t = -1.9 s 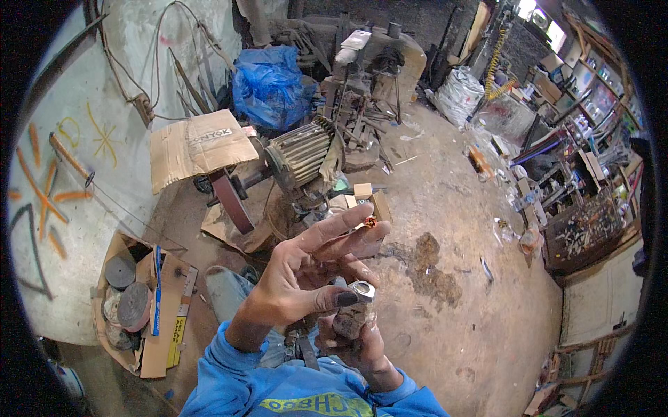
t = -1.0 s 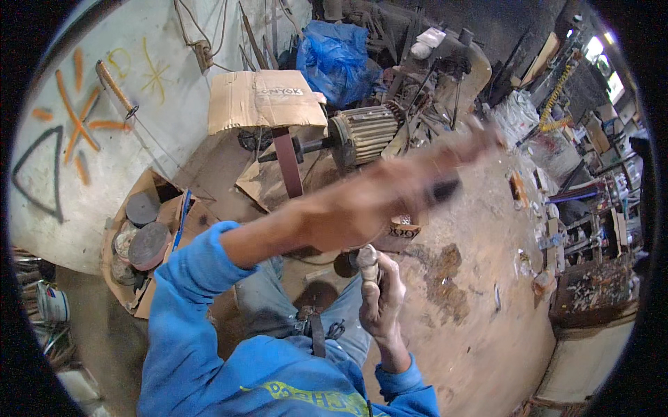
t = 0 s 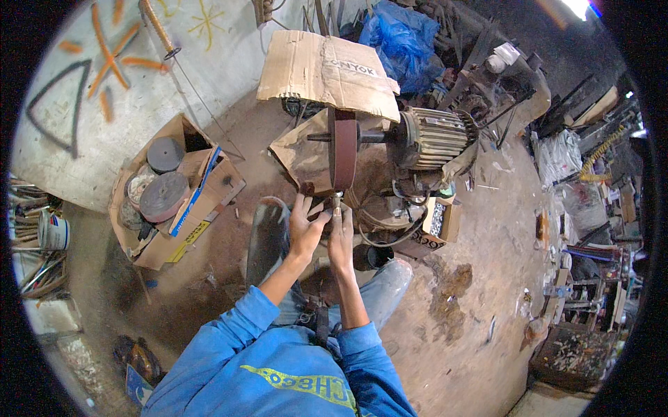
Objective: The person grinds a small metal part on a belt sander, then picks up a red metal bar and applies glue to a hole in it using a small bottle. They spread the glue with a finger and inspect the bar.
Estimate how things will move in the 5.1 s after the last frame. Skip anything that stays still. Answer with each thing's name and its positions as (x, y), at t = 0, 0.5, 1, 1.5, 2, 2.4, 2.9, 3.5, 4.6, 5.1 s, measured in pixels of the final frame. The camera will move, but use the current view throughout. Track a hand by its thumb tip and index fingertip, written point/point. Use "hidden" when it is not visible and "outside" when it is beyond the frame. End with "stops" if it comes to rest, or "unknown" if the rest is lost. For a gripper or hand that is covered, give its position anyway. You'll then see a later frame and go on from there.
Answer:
small silver metal ring fitting: (338, 196) (338, 197) (343, 208) (341, 206) (343, 195) (341, 196) (358, 262) (356, 246) (344, 198) (348, 265)
worn wooden holder stick: (337, 210) (339, 211) (342, 222) (341, 220) (342, 209) (342, 209) (343, 265) (336, 268) (343, 211) (340, 271)
lit cigarette: hidden hidden hidden hidden hidden hidden (327, 213) (307, 223) hidden (315, 216)
left hand: (332, 212)/(316, 196) (337, 210)/(322, 195) (337, 230)/(313, 195) (337, 232)/(308, 196) (338, 217)/(321, 196) (336, 216)/(320, 203) (347, 284)/(319, 212) (347, 281)/(299, 220) (339, 220)/(317, 196) (337, 286)/(309, 216)
right hand: (339, 210)/(333, 204) (341, 207)/(337, 201) (342, 225)/(339, 212) (343, 225)/(337, 216) (344, 211)/(340, 205) (342, 212)/(338, 205) (353, 272)/(352, 252) (349, 265)/(347, 250) (344, 210)/(340, 205) (341, 272)/(347, 250)

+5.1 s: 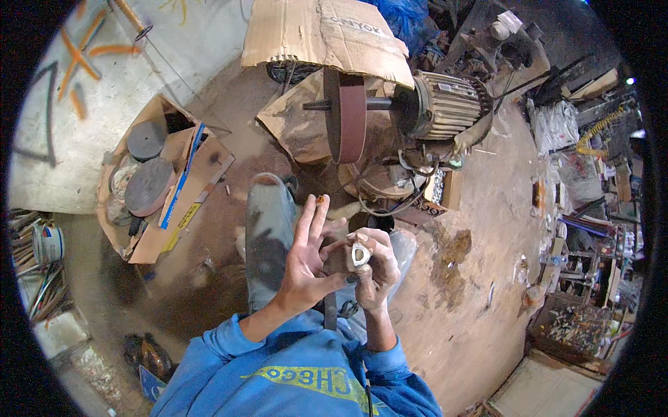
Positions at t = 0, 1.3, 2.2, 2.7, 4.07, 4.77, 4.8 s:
small silver metal ring fitting: (360, 253) (347, 169) (349, 189) (377, 225) (440, 225) (381, 226) (381, 223)
worn wooden holder stick: (352, 261) (342, 184) (346, 205) (364, 242) (419, 252) (379, 234) (380, 232)
lit cigarette: (319, 200) (256, 189) (235, 188) (241, 194) hidden hidden hidden
left hand: (352, 281)/(311, 199) (281, 222)/(256, 189) (263, 219)/(233, 188) (266, 226)/(237, 192) (238, 230)/(218, 205) (161, 260)/(148, 257) (160, 261)/(146, 259)
right hand: (353, 262)/(358, 237) (349, 187)/(333, 187) (349, 209)/(347, 196) (380, 240)/(358, 229) (424, 262)/(426, 249) (382, 230)/(377, 239) (382, 226)/(376, 236)

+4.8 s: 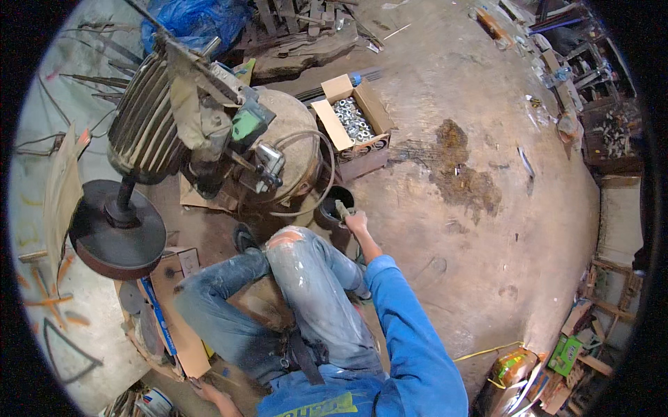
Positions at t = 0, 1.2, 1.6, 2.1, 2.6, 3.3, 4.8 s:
small silver metal ring fitting: (338, 202) (342, 207) (372, 240) (353, 367) (252, 393) (232, 366) (268, 338)
worn wooden holder stick: (343, 212) (348, 219) (373, 266) (335, 401) outside (343, 362) (411, 246)
left hand: (194, 375)/(188, 379) (203, 371)/(187, 366) (278, 393)/(293, 374) unknown
right hand: (338, 206)/(346, 217) (351, 223)/(355, 217) (380, 271)/(371, 240) (366, 398)/(312, 358) (309, 393)/(294, 377) (358, 354)/(350, 332) (414, 234)/(401, 236)

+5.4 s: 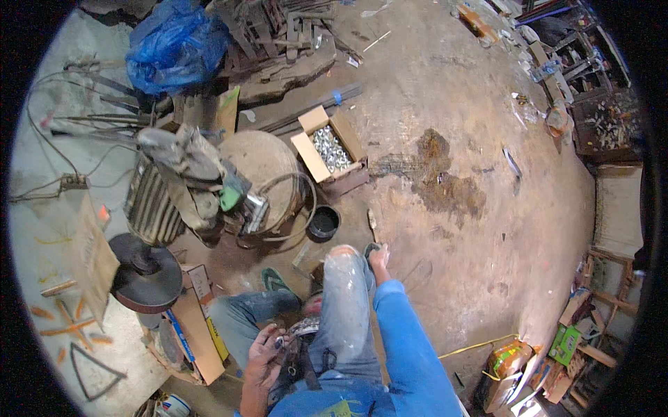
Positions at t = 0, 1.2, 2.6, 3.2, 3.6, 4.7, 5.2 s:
small silver metal ring fitting: (280, 340) (608, 61) hidden hidden hidden hidden hidden
right hand: (375, 248)/(381, 243) (612, 74)/(600, 67) (545, 11)/(539, 8) (555, 12)/(550, 8) outside unknown

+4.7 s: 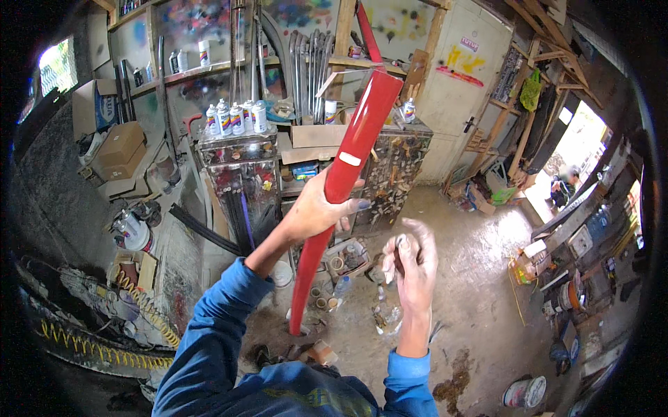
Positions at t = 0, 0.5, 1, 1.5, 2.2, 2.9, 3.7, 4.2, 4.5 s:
small silver metal ring fitting: (401, 241) (369, 198) (349, 203) (342, 206) (333, 223) (332, 207) (354, 227) (336, 240) (299, 275)
long glossy red scabbard-like bar: (339, 188) (325, 211) (324, 226) (333, 209) (327, 205) (290, 240) (258, 262) (246, 274) (250, 290)
left hand: (359, 203)/(355, 172) (329, 178)/(358, 154) (322, 186)/(358, 176) (337, 215)/(347, 169) (332, 238)/(337, 180) (323, 209)/(340, 194) (320, 271)/(335, 253) (303, 281)/(339, 249) (253, 306)/(311, 271)
right hand: (408, 239)/(397, 235) (368, 206)/(369, 185) (358, 210)/(380, 202) (356, 211)/(379, 206) (339, 231)/(354, 219) (375, 228)/(381, 205) (359, 244)/(350, 210) (349, 255)/(329, 224) (315, 290)/(299, 265)

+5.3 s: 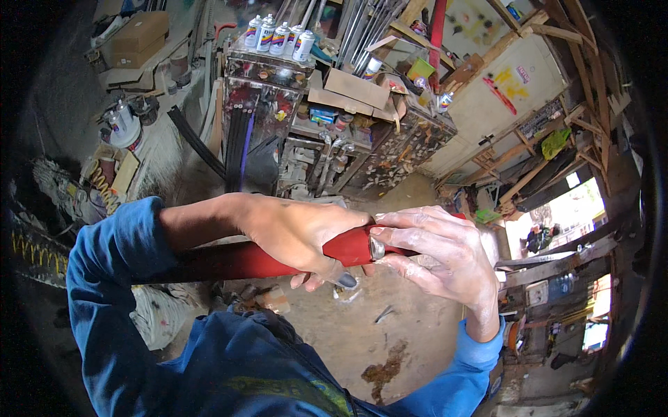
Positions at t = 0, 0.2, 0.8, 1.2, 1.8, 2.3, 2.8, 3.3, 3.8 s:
small silver metal ring fitting: (376, 247) (381, 248) (360, 252) hidden hidden hidden (223, 207) hidden hidden
long glossy red scabbard-like bar: (287, 257) (289, 259) (307, 252) (310, 247) (267, 256) (233, 264) (216, 220) (196, 280) (246, 258)
left hand: (345, 274)/(364, 262) (364, 273)/(372, 266) (360, 277)/(354, 258) (338, 268)/(347, 237) (265, 255)/(263, 222) (252, 249)/(254, 216) (230, 213)/(229, 201) (225, 251)/(230, 257) (256, 243)/(259, 248)
right hand: (386, 264)/(381, 234) (393, 266)/(389, 235) (377, 268)/(364, 242) (368, 262)/(356, 244) (411, 323)/(402, 336) (328, 318)/(332, 307) (287, 276)/(284, 269) (222, 234)/(230, 217) (326, 328)/(327, 325)

